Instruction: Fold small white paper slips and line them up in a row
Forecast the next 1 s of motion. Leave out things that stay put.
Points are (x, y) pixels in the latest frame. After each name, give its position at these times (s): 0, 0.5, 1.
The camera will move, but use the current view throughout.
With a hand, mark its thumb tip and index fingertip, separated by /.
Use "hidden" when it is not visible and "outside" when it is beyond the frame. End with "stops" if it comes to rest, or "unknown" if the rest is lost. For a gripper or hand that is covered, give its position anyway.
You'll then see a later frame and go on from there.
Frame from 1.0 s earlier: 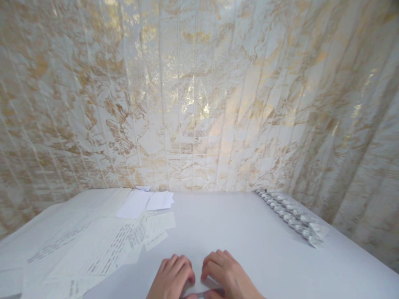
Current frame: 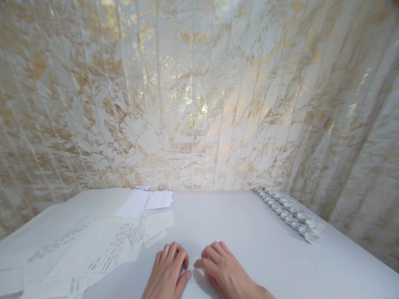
small white paper slip: (195, 279) (199, 267) (199, 272)
left hand: (183, 271)/(186, 273) (185, 270)/(187, 275) (189, 282)/(192, 280)
right hand: (204, 274)/(194, 271) (216, 270)/(212, 287) (214, 270)/(201, 269)

